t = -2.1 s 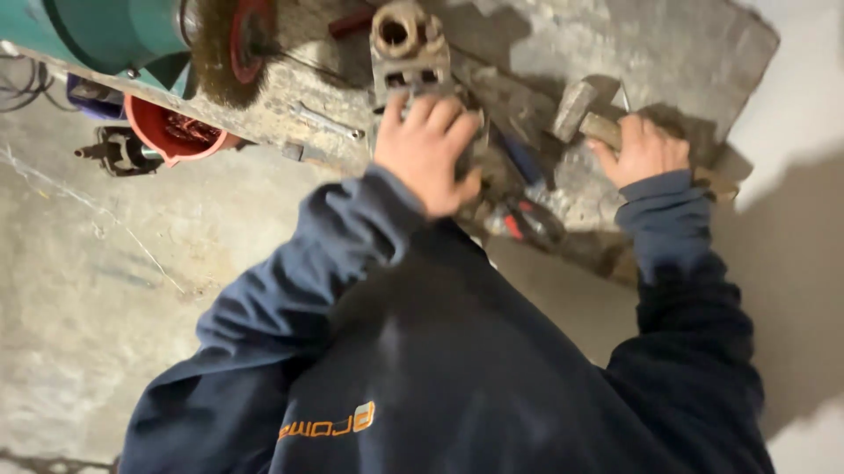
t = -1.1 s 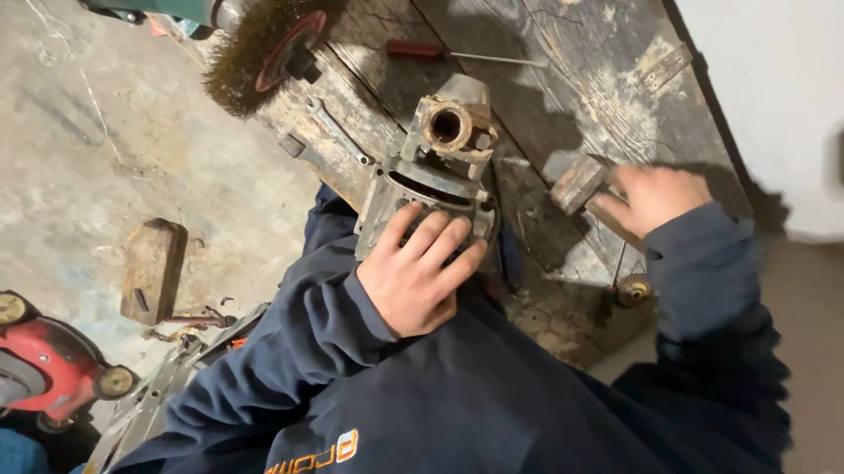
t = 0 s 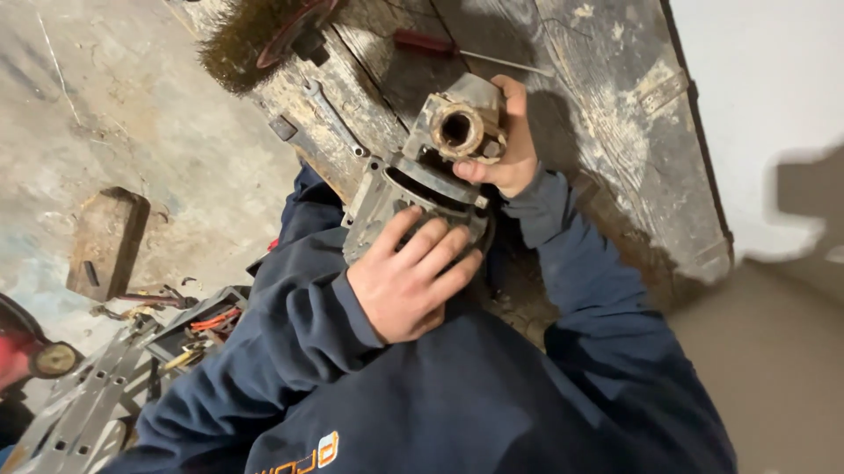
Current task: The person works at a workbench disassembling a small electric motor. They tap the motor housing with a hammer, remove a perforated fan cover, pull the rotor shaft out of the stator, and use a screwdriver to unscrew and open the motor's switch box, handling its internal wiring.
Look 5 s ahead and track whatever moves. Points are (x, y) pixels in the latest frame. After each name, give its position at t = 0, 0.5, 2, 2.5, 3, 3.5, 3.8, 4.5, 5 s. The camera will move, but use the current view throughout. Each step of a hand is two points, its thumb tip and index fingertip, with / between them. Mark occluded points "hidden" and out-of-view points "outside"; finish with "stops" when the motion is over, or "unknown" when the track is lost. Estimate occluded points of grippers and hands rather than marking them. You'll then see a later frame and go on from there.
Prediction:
pump head with rotor shaft: (455, 138) (508, 98) (678, 255) (693, 260) hidden hidden hidden hidden hidden
motor housing with black switch box: (411, 226) (405, 230) (478, 280) (471, 275) (438, 279) (447, 219) (446, 214) (434, 248) (445, 252)
left hand: (434, 306)/(477, 252) (444, 308)/(477, 262) (470, 318)/(501, 250) (425, 314)/(470, 230) (400, 315)/(458, 242) (441, 227)/(490, 123) (455, 185)/(504, 86) (447, 204)/(490, 112) (441, 253)/(480, 145)
right hand: (461, 166)/(490, 79) (530, 122)/(566, 40) (650, 270)/(715, 292) (655, 312)/(711, 330) (415, 315)/(476, 286) (486, 259)/(502, 224) (459, 276)/(509, 248) (410, 284)/(438, 294) (461, 325)/(472, 320)

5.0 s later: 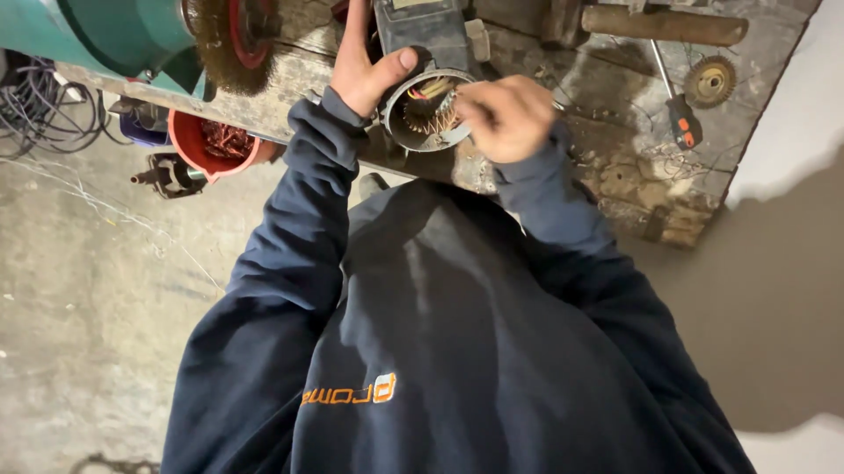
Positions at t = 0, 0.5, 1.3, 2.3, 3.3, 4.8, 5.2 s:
motor housing with black switch box: (425, 72) (438, 82) (431, 81) (411, 70) (434, 92) (555, 107) (555, 77)
black and orange screwdriver: (679, 113) (679, 113) (679, 113) hidden hidden (712, 143) outside
left hand: (411, 59)/outside (410, 58)/(396, 10) (421, 112)/(390, 5) (407, 113)/(377, 4) (391, 105)/(405, 37) (509, 119)/(496, 71) (516, 81)/(528, 59)
right hand: (463, 94)/(470, 87) (555, 169)/(547, 169) (423, 199)/(424, 192) (397, 191)/(411, 148) (452, 190)/(464, 183) (697, 163)/(717, 159) outside/(841, 180)

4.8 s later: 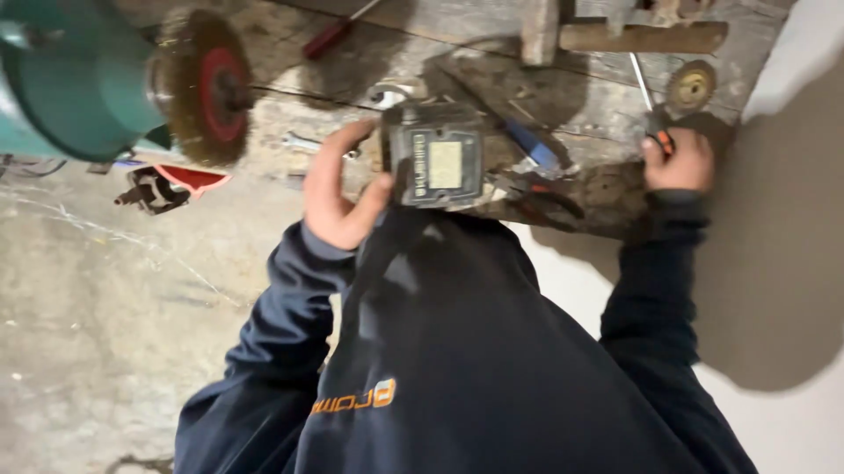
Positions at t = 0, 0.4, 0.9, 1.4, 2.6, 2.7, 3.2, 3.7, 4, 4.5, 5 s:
motor housing with black switch box: (433, 155) (405, 143) (388, 115) (385, 115) (376, 115) (372, 108) (380, 101) (359, 78) (358, 72) (354, 72) (362, 78)
black and orange screwdriver: (658, 132) (783, 219) (480, 193) (478, 174) (424, 195) (419, 197) (400, 184) (377, 169) (361, 158) (363, 149) hidden
left hand: (380, 176)/(355, 122) (359, 152)/(369, 125) (409, 179)/(421, 171) (411, 170)/(423, 159) (413, 209)/(420, 190) (412, 202)/(416, 184) (405, 180)/(418, 167) (398, 155)/(399, 143) (389, 149)/(403, 133) (397, 152)/(394, 131) (399, 157)/(395, 133)
right hand: (648, 148)/(670, 142) (785, 218)/(776, 199) (544, 222)/(464, 187) (540, 191)/(464, 155) (381, 267)/(398, 244) (423, 258)/(437, 202) (440, 257)/(360, 156) (414, 227)/(397, 145) (401, 193)/(375, 142) (401, 175)/(432, 105) (420, 184)/(395, 145)

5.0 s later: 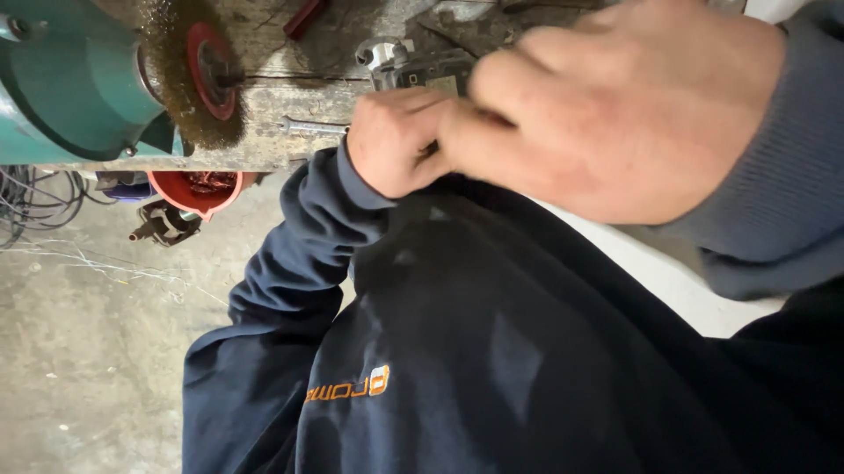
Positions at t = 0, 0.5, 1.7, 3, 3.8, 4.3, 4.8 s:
motor housing with black switch box: (425, 76) (419, 79) (491, 128) (492, 127) (484, 126) (480, 183) hidden
black and orange screwdriver: hidden hidden (544, 258) (522, 258) (519, 234) (582, 255) (620, 242)
left hand: (467, 146)/(462, 124) (452, 152)/(454, 138) (457, 173)/(489, 164) (458, 177)/(489, 163) (457, 168)/(479, 150) (445, 214)/(455, 196) (452, 288)/(453, 273)
right hand: (514, 155)/(485, 122) (513, 162)/(468, 129) (548, 275)/(560, 271) (511, 263)/(528, 237) (518, 247)/(526, 231) (571, 264)/(574, 258) (603, 252)/(602, 234)

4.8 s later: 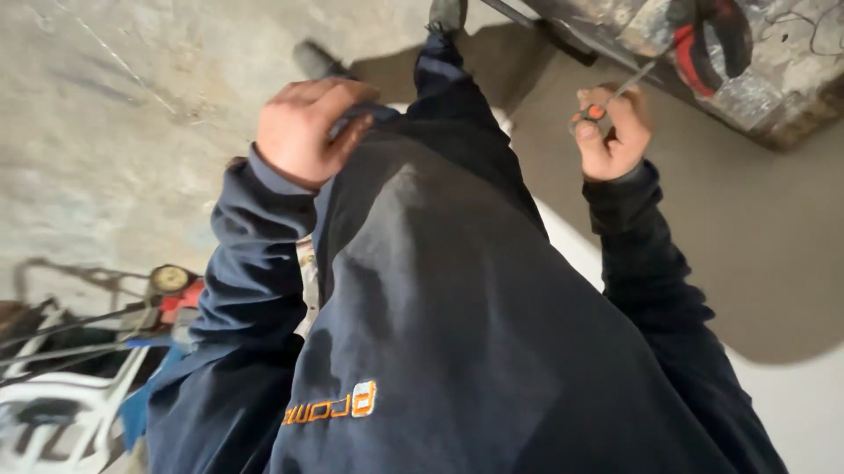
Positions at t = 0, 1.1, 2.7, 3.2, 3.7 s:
black and orange screwdriver: (601, 113) (365, 97) (328, 237) hidden hidden
left hand: (364, 114)/(370, 90) (379, 108)/(371, 94) (341, 231)/(347, 236) unknown
right hand: (576, 121)/(584, 97) (409, 83)/(389, 67) (394, 111)/(393, 109) unknown

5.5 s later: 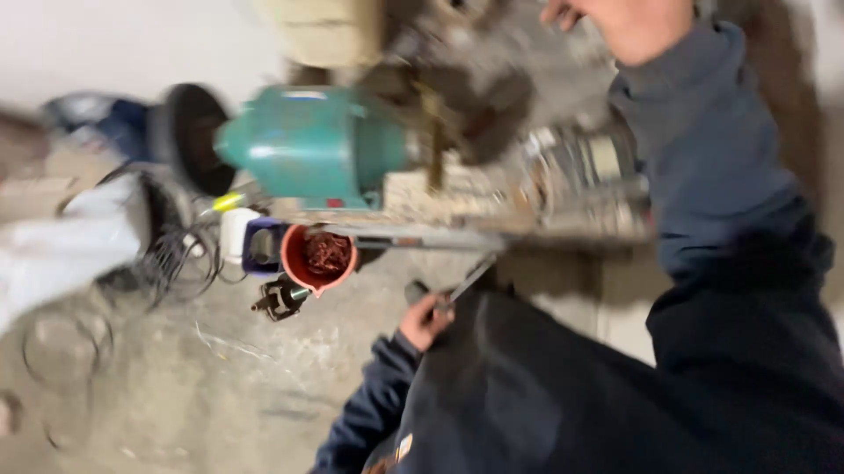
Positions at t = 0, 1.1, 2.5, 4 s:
motor housing with black switch box: (587, 171) (820, 280) outside (818, 278)
black and orange screwdriver: (448, 302) outside outside outside
left hand: (450, 317)/(447, 309) (718, 299)/(723, 294) (810, 285)/(792, 261) (765, 261)/(780, 245)

